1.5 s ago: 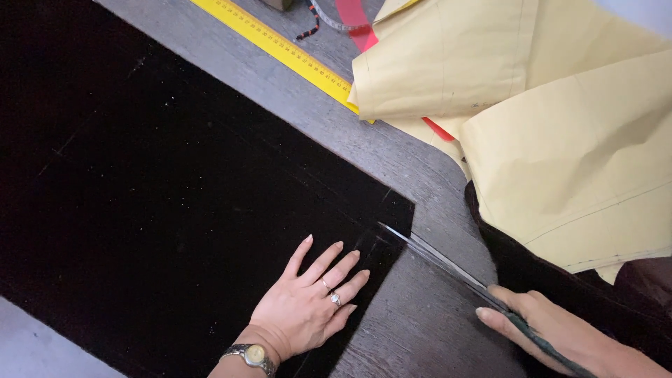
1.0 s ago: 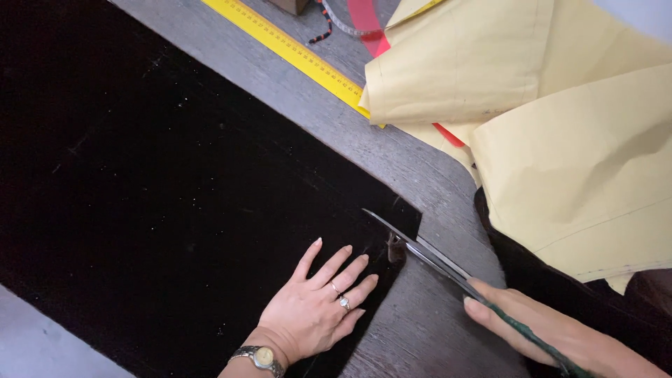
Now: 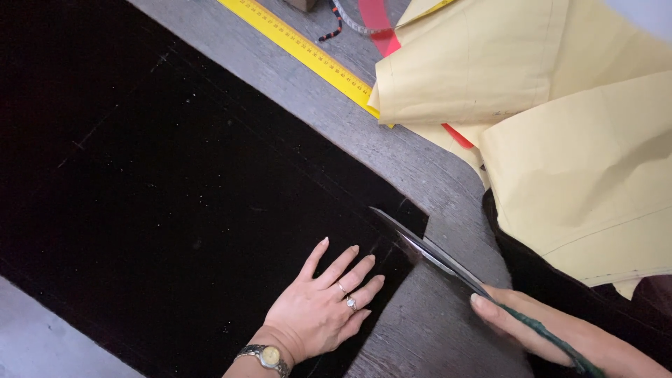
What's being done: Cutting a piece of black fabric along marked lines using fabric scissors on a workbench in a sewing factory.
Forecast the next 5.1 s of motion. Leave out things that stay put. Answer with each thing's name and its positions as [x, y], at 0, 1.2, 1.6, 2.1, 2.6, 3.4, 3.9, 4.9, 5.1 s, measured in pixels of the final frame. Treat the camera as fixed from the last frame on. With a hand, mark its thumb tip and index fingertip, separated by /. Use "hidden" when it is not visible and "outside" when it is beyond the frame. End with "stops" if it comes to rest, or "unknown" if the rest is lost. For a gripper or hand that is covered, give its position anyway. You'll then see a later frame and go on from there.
green-handled fabric scissors: [479, 289] [452, 274] [451, 273] [432, 256] [427, 252] [412, 238] [389, 220] [373, 204] [369, 205]
left hand: [370, 315]/[383, 280] [371, 313]/[381, 280] [370, 316]/[381, 281] [370, 316]/[381, 281] [370, 314]/[380, 281] [369, 314]/[380, 281] [368, 318]/[380, 283] [358, 323]/[367, 280] [277, 241]/[285, 199]
right hand: [474, 303]/[465, 323] [443, 282]/[424, 284] [445, 284]/[428, 289] [421, 261]/[422, 275] [418, 259]/[411, 268] [403, 244]/[429, 265] [373, 221]/[403, 243] [358, 210]/[386, 231] [355, 210]/[381, 230]

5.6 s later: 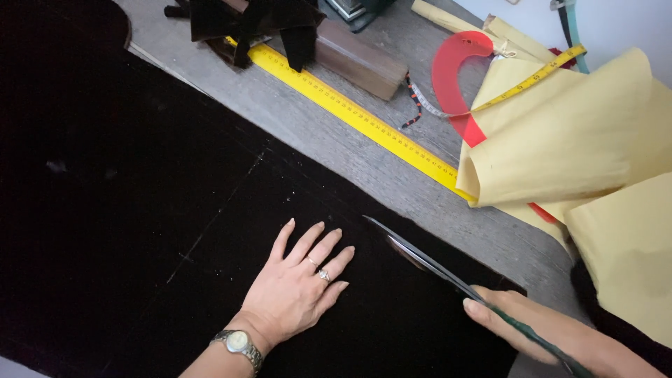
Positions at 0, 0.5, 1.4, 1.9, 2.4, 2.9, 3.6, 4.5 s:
green-handled fabric scissors: [470, 293] [472, 293] [448, 274] [427, 260] [421, 255] [405, 244] [378, 225] [355, 210]
right hand: [464, 301]/[483, 323] [477, 322]/[483, 318] [436, 286]/[462, 300] [412, 267]/[438, 285] [409, 265]/[433, 283] [387, 248]/[418, 268] [362, 228]/[387, 253] [336, 212]/[367, 238]

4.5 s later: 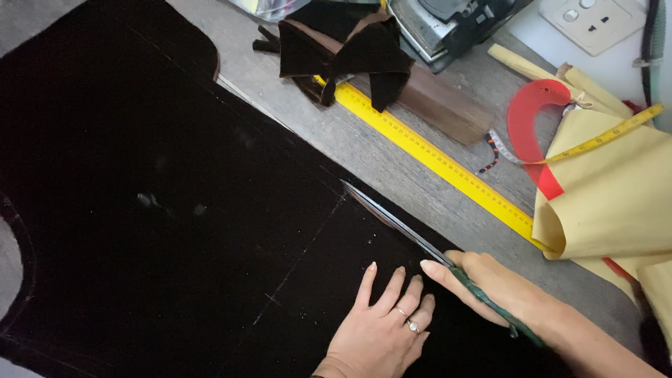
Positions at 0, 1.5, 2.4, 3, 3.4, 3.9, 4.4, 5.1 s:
green-handled fabric scissors: [443, 260] [396, 219] [376, 200] [378, 211] [351, 190] [358, 193] [329, 173] [313, 157]
left hand: [426, 340]/[431, 297] [272, 198]/[272, 165] [277, 192]/[276, 160] [271, 194]/[270, 158] [271, 195]/[269, 159] [236, 163]/[231, 121] [189, 117]/[191, 87] [188, 115]/[191, 86]
right hand: [425, 262]/[455, 290] [380, 227]/[404, 242] [360, 204]/[391, 231] [358, 214]/[382, 229] [332, 193]/[358, 220] [337, 195]/[362, 212] [312, 175]/[338, 202] [296, 161]/[323, 191]

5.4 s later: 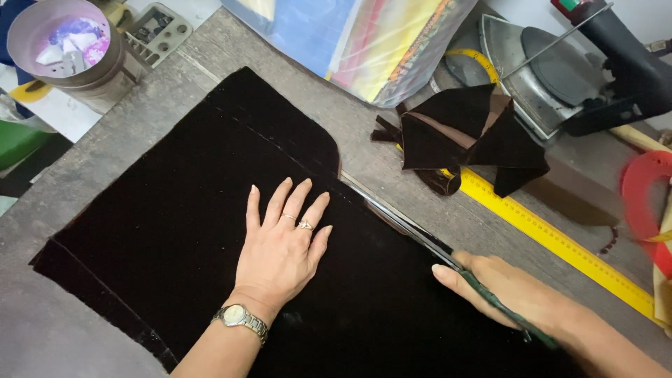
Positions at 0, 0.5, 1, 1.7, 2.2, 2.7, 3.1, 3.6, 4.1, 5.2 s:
green-handled fabric scissors: [449, 260] [455, 258] [427, 237] [434, 241] [406, 220] [412, 224] [396, 209] [393, 205] [372, 185] [338, 161]
left hand: [328, 228]/[326, 196] [331, 229]/[323, 194] [330, 228]/[319, 194] [329, 227]/[318, 194] [328, 227]/[316, 193] [327, 226]/[312, 189] [258, 153]/[226, 108] [260, 153]/[224, 110] [260, 151]/[225, 108] [261, 151]/[217, 107]
right hand: [435, 267]/[459, 293] [445, 264]/[452, 257] [416, 244]/[447, 267] [423, 248]/[445, 247] [391, 227]/[421, 250] [399, 232]/[429, 254] [386, 216]/[417, 237] [378, 210]/[414, 229] [357, 190]/[389, 211] [325, 164]/[360, 188]

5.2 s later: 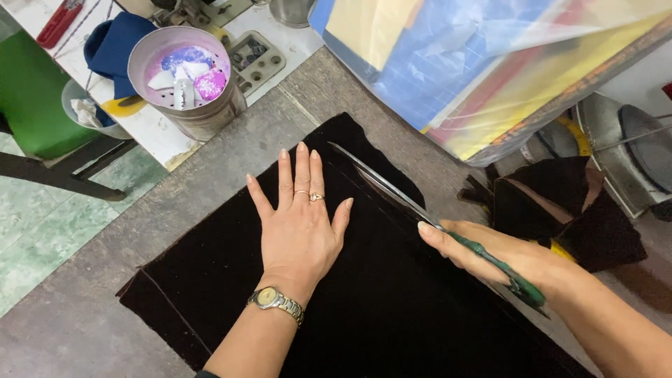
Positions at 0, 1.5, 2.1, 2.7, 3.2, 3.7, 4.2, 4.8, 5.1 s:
green-handled fabric scissors: [435, 225] [406, 204] [406, 204] [409, 206] [410, 208] [567, 313] outside outside outside
curved black fabric offcut: [378, 163] [378, 163] [378, 163] [378, 163] [378, 163] [384, 175] [554, 238] [566, 223] [566, 223]
left hand: [350, 200]/[314, 152] [350, 200]/[313, 151] [344, 191]/[309, 143] [338, 185]/[308, 140] [337, 187]/[307, 141] [381, 173]/[350, 134] [600, 263]/[597, 260] outside outside
right hand: [423, 228]/[455, 256] [395, 213]/[431, 234] [395, 210]/[436, 230] [397, 214]/[432, 238] [393, 212]/[437, 236] [532, 309]/[564, 344] outside outside outside

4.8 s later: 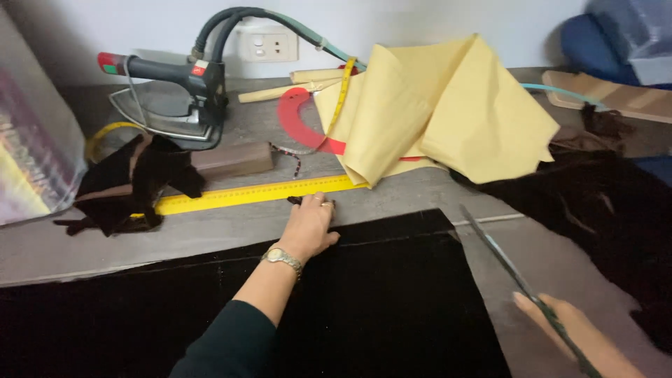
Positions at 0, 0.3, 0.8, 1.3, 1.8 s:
green-handled fabric scissors: [523, 286] [530, 268] [517, 259] [514, 248] [509, 241]
long black fabric strip: [355, 231] [354, 235] [260, 148] [279, 154] [279, 154]
left hand: [336, 237]/[328, 215] [333, 241]/[331, 233] [255, 110]/[255, 101] [337, 249]/[336, 210] outside/[250, 353]
right hand: [515, 297]/[534, 322] [521, 279]/[542, 302] [512, 282]/[542, 285] [518, 281]/[533, 258] [403, 229]/[398, 215]

